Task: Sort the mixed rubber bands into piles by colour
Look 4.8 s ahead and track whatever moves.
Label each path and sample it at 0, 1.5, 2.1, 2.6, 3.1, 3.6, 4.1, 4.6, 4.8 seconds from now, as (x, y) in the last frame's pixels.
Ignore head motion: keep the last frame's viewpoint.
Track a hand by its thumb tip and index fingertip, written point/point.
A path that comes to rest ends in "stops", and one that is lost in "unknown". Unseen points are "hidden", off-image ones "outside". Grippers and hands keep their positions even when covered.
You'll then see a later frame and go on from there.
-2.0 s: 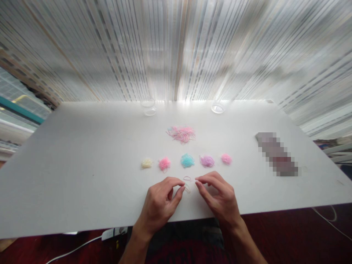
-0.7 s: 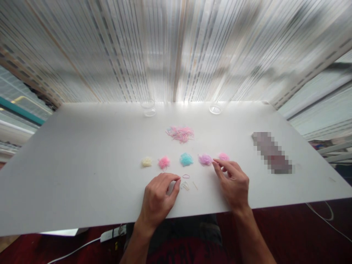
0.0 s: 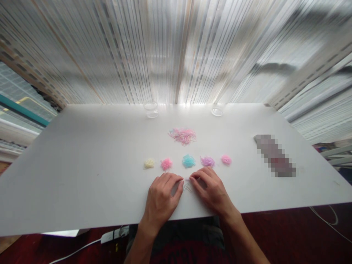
purple rubber band: (186, 179) (186, 181) (188, 182) (188, 182) (188, 182) (188, 183) (190, 182) (212, 160) (211, 160)
right hand: (193, 177)/(191, 180) (193, 183)/(190, 182) (191, 184)/(189, 185) (191, 185)/(188, 181) (192, 183)/(189, 183) (193, 184)/(190, 186) (194, 182)/(193, 186) (215, 160)/(213, 162) (214, 160)/(211, 160)

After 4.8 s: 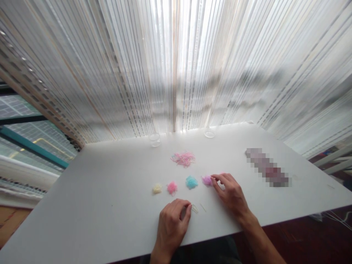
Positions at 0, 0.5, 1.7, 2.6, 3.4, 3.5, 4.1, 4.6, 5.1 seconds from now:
light blue rubber band: hidden (193, 204) (193, 204) (193, 204) (193, 200) (193, 200) (187, 199) (194, 199) (195, 200)
left hand: (189, 205)/(191, 208) (190, 211)/(192, 208) (187, 204)/(190, 207) (188, 200)/(189, 201) (185, 201)/(193, 199) (184, 201)/(193, 200) (184, 199)/(188, 201) (190, 200)/(194, 201) (192, 201)/(195, 201)
right hand: (213, 179)/(211, 179) (203, 207)/(200, 207) (199, 199)/(194, 199) (201, 198)/(193, 197) (202, 197)/(195, 198) (202, 198)/(195, 197) (201, 197)/(195, 197) (198, 200)/(195, 201) (199, 199)/(196, 200)

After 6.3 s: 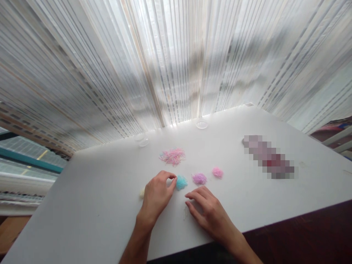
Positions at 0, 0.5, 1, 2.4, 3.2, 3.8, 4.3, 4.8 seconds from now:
pale yellow rubber band: (185, 212) (185, 212) (185, 212) (184, 203) stops
left hand: (174, 179)/(175, 179) (183, 213)/(184, 206) (175, 210)/(178, 208) (176, 207)/(179, 205) (177, 208)/(179, 203) (177, 208)/(180, 205) (178, 210)/(180, 206) (178, 208)/(181, 209)
right hand: (189, 202)/(185, 199) (195, 196)/(187, 194) (191, 198)/(185, 199) (187, 204)/(183, 206) stops

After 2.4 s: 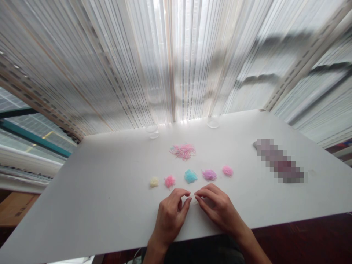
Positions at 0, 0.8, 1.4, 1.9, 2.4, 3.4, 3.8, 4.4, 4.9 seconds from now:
pale yellow rubber band: (193, 196) (193, 195) (192, 195) (193, 196) (193, 197) (154, 183) (152, 181) hidden hidden
pale yellow rubber band: hidden hidden hidden hidden hidden hidden hidden (198, 201) (192, 195)
left hand: (188, 198)/(190, 196) (188, 199)/(190, 195) (188, 199)/(191, 197) (189, 201)/(192, 198) (190, 199)/(192, 201) (152, 185)/(153, 184) (149, 182)/(150, 181) (195, 204)/(196, 202) (189, 195)/(191, 196)
right hand: (199, 196)/(195, 198) (198, 197)/(194, 198) (198, 197)/(194, 199) (199, 196)/(194, 198) (199, 196)/(193, 199) (199, 196)/(196, 201) (199, 196)/(196, 200) (205, 190)/(200, 190) (197, 197)/(194, 195)

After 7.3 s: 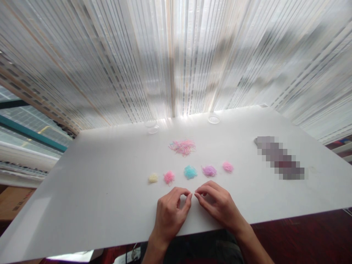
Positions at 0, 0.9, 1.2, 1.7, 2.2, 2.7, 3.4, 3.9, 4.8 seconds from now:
pale yellow rubber band: (193, 194) (180, 192) (148, 185) (146, 182) (151, 186) stops
pale yellow rubber band: hidden hidden hidden hidden hidden (203, 198) (197, 193) (196, 193) (150, 187)
left hand: (189, 194)/(190, 197) (175, 194)/(178, 194) (145, 188)/(145, 187) (143, 183)/(144, 182) (145, 185)/(146, 182) (192, 198)/(196, 193) (192, 193)/(194, 195) (191, 195)/(194, 195) (147, 189)/(149, 189)
right hand: (198, 193)/(196, 196) (199, 193)/(196, 196) (199, 192)/(196, 195) (199, 192)/(196, 195) (199, 192)/(196, 195) (213, 182)/(207, 181) (200, 195)/(197, 195) (202, 194)/(199, 196) (203, 194)/(200, 197)

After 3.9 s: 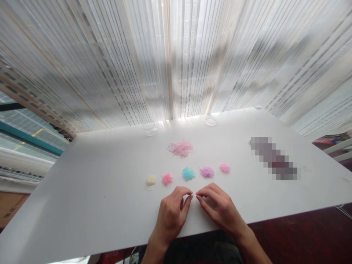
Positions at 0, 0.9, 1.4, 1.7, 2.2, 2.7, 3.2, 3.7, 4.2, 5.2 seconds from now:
pale yellow rubber band: (194, 194) (148, 189) (152, 186) (152, 186) (152, 185) hidden hidden hidden hidden hidden
heap of mixed rubber bands: (180, 149) (180, 149) (180, 149) (180, 149) (180, 149) (180, 149) (180, 149) (185, 148) (183, 149) (187, 152)
left hand: (189, 197)/(192, 196) (146, 192)/(147, 192) (149, 189)/(149, 188) (149, 189)/(149, 188) (150, 187)/(149, 189) (149, 184)/(150, 184) (180, 152)/(182, 146) (182, 149)/(184, 150) (181, 145)/(182, 147) (190, 156)/(194, 150)
right hand: (200, 195)/(196, 198) (201, 195)/(197, 198) (200, 195)/(198, 198) (200, 195)/(198, 198) (201, 195)/(198, 198) (201, 195)/(199, 199) (201, 145)/(200, 147) (208, 145)/(206, 148) stops

